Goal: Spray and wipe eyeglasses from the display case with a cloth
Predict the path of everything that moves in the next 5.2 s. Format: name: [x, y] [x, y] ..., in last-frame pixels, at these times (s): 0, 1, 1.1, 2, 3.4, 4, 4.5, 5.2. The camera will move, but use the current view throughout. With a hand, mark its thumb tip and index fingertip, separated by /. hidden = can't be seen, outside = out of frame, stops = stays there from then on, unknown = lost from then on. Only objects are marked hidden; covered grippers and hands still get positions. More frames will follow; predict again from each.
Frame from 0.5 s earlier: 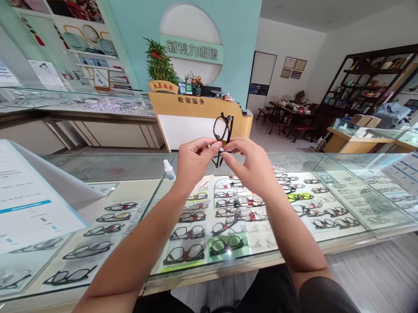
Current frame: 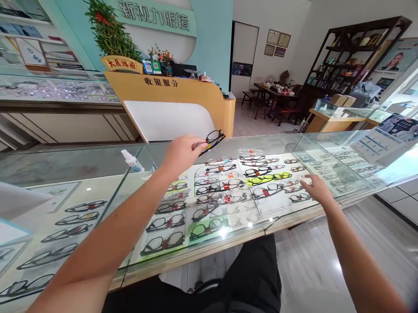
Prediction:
black eyeglasses with yellow tag: [209, 144] [222, 152] stops
glass display case door: [308, 213] [308, 213] [308, 213] [308, 213] hidden [314, 218] [310, 230] [309, 254]
left hand: [206, 143]/[208, 145] [224, 152]/[220, 150] [222, 152]/[219, 149] [241, 253]/[239, 254] [205, 246]/[209, 223] [194, 239]/[209, 222] [194, 240]/[209, 223] [204, 244]/[209, 223]
right hand: [301, 180]/[304, 178] [315, 180]/[316, 183] stops

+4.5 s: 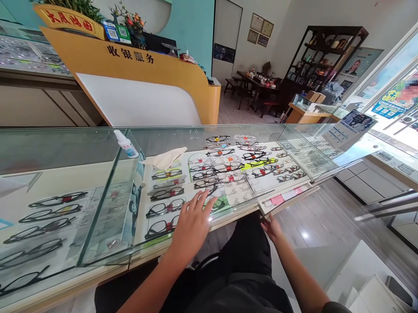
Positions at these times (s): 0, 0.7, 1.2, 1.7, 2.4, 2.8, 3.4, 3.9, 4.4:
glass display case door: [294, 200] [301, 207] [312, 212] [297, 236] stops
clear pinkish eyeglasses: [246, 139] [246, 139] [246, 139] [246, 139] [246, 137] [243, 138] [248, 138] [272, 145] [292, 220]
left hand: [205, 213]/[216, 199] [214, 216]/[216, 199] [197, 212]/[197, 198] [192, 210]/[191, 195] stops
right hand: [269, 211]/[268, 214] [276, 239]/[277, 246] [297, 221]/[308, 232] unknown

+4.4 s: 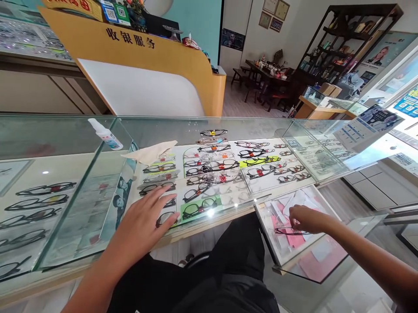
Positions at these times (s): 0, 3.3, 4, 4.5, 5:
clear pinkish eyeglasses: [289, 230] hidden hidden [236, 145] hidden

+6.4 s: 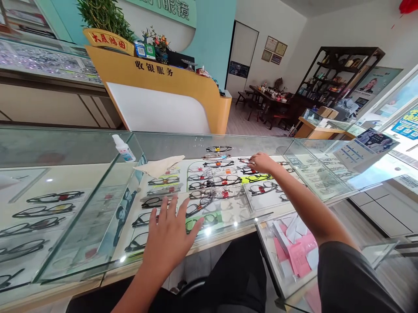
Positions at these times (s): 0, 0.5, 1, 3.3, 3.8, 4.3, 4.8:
thin dark eyeglasses with red tag: [254, 168] [262, 188] hidden hidden [248, 168] stops

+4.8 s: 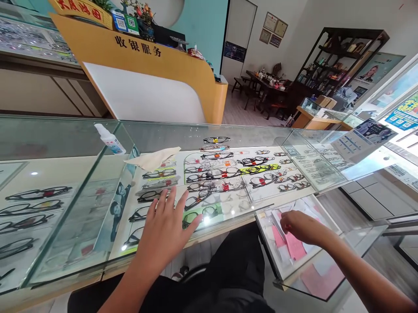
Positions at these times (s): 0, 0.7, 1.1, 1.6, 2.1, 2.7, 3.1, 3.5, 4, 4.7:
black eyeglasses with red tag: [253, 161] [253, 161] [252, 160] [256, 157] [254, 159] [282, 187] [289, 231] [270, 189] [260, 179] [258, 178]
right hand: [292, 228]/[288, 236] [259, 167]/[257, 168] [255, 164]/[252, 162] [259, 161]/[256, 159] [254, 162]/[253, 161] [284, 192]/[282, 192] [296, 235]/[295, 238] [270, 193]/[268, 193] [260, 182]/[255, 180] [259, 182]/[254, 178]

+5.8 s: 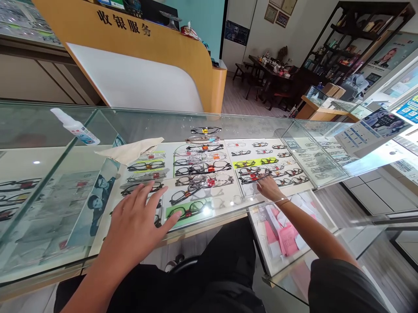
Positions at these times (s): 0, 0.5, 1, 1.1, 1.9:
gray eyeglasses with red tag: [253, 177] [253, 177] [256, 178] [258, 181] [270, 195]
right hand: [258, 184]/[256, 182] [278, 266]/[276, 279] [259, 186]/[254, 182] [265, 189]/[257, 184] [274, 204]/[266, 195]

